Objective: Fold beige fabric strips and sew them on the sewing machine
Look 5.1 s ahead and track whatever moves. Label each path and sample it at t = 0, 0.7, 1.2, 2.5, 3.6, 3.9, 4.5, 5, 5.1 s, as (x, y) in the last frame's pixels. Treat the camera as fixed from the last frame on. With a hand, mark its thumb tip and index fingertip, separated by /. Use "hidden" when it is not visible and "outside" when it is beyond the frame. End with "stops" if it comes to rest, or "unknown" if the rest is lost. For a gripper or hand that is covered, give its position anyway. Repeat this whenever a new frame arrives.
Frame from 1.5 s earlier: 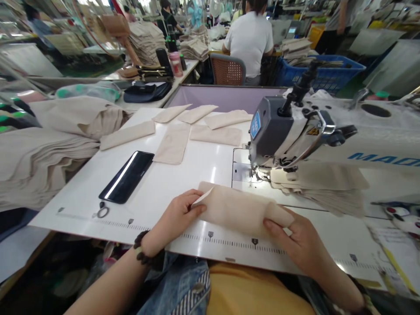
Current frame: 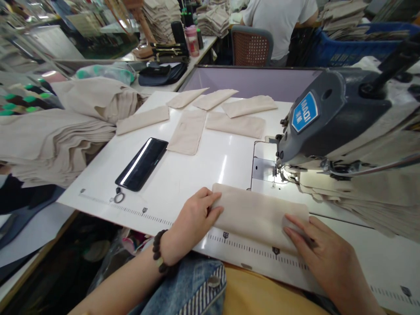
beige fabric strip: (257, 217) (256, 217) (253, 214) (251, 214) (256, 214) (253, 214) (255, 205) (265, 171) (265, 167)
left hand: (220, 206)/(224, 198) (219, 205)/(222, 195) (220, 204)/(220, 195) (221, 204)/(219, 194) (256, 223)/(255, 201) (255, 226)/(254, 197) (253, 220)/(254, 201) (276, 188)/(270, 182) (274, 188)/(272, 179)
right hand: (293, 228)/(286, 217) (290, 226)/(285, 216) (291, 223)/(284, 214) (291, 221)/(285, 211) (263, 224)/(256, 206) (265, 224)/(255, 207) (269, 221)/(260, 203) (293, 196)/(277, 193) (294, 195)/(278, 190)

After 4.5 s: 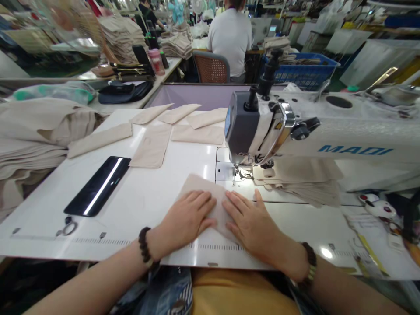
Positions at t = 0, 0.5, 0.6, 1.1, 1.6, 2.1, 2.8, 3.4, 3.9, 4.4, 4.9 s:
beige fabric strip: (219, 206) (226, 173) (226, 170) (223, 164) (222, 161) (225, 166) (223, 167) (223, 166) (223, 165) (220, 150) (218, 148)
left hand: (217, 220)/(218, 202) (236, 187)/(232, 182) (235, 187)/(233, 179) (232, 184)/(233, 177) (232, 182)/(233, 176) (235, 191)/(230, 193) (238, 193)/(236, 197) (237, 199)/(236, 198) (233, 194)/(235, 193) (232, 181)/(234, 182) (230, 179)/(231, 181)
right hand: (231, 217)/(223, 203) (249, 190)/(238, 191) (249, 189)/(238, 188) (248, 188)/(237, 184) (249, 187)/(238, 185) (253, 196)/(245, 201) (243, 207)/(236, 200) (246, 203)/(241, 200) (242, 196)/(238, 192) (243, 188)/(237, 181) (242, 187)/(237, 182)

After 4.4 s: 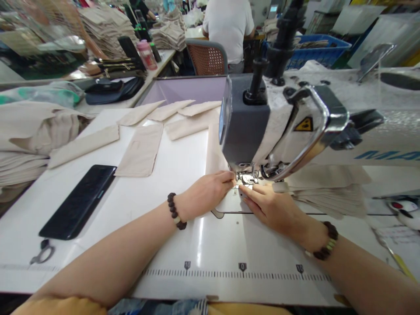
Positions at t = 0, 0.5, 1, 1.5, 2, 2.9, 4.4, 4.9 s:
beige fabric strip: (217, 153) (215, 150) (193, 183) (194, 193) (194, 192) (197, 170) (186, 147) (208, 201)
left hand: (233, 189)/(235, 190) (231, 186)/(232, 188) (237, 197)/(229, 197) (237, 209)/(231, 203) (234, 218)/(237, 212) (230, 188)/(235, 184) (173, 170)/(188, 137) (178, 193)/(184, 173)
right hand: (246, 197)/(240, 188) (245, 196)/(239, 190) (246, 196)/(240, 190) (249, 199)/(242, 189) (246, 216)/(242, 211) (247, 197)/(241, 190) (247, 202)/(240, 190) (246, 197)/(240, 188)

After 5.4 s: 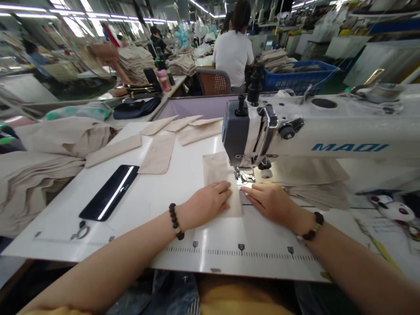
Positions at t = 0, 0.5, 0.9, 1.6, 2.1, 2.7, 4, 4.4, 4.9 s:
beige fabric strip: (221, 179) (224, 170) (223, 166) (223, 169) (221, 162) (220, 153) (204, 176) (203, 168) (202, 167)
left hand: (229, 205)/(232, 193) (234, 191)/(235, 183) (233, 189)/(236, 181) (234, 195)/(232, 197) (234, 187)/(230, 191) (234, 180)/(233, 180) unknown
right hand: (246, 195)/(243, 195) (244, 194)/(241, 193) (246, 190)/(241, 190) (243, 196)/(241, 197) (243, 190)/(239, 187) (243, 192)/(239, 185) (243, 192)/(240, 190) (244, 192)/(240, 183) (243, 192)/(240, 184)

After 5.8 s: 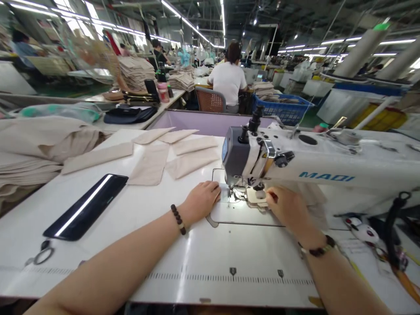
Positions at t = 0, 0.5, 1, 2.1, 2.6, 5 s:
beige fabric strip: (292, 194) (292, 194) hidden (297, 266) (217, 243) (209, 229)
left hand: (220, 196)/(220, 193) (221, 195)/(220, 193) (220, 196)/(220, 193) (271, 272)/(288, 263) (188, 245)/(200, 247) (174, 233)/(182, 223)

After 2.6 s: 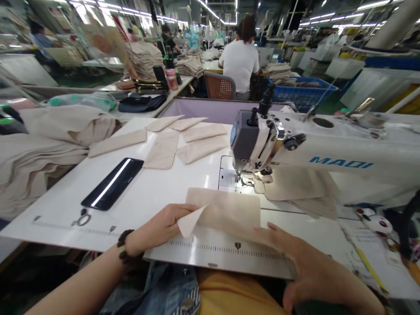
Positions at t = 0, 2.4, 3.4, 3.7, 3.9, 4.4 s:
beige fabric strip: (223, 219) (216, 208) (214, 201) (214, 201) (215, 203) (216, 205)
left hand: (198, 219)/(208, 222) (185, 210)/(192, 202) (188, 206)/(190, 200) stops
right hand: (278, 310)/(255, 233) (248, 220)/(247, 210) (247, 210)/(241, 207) stops

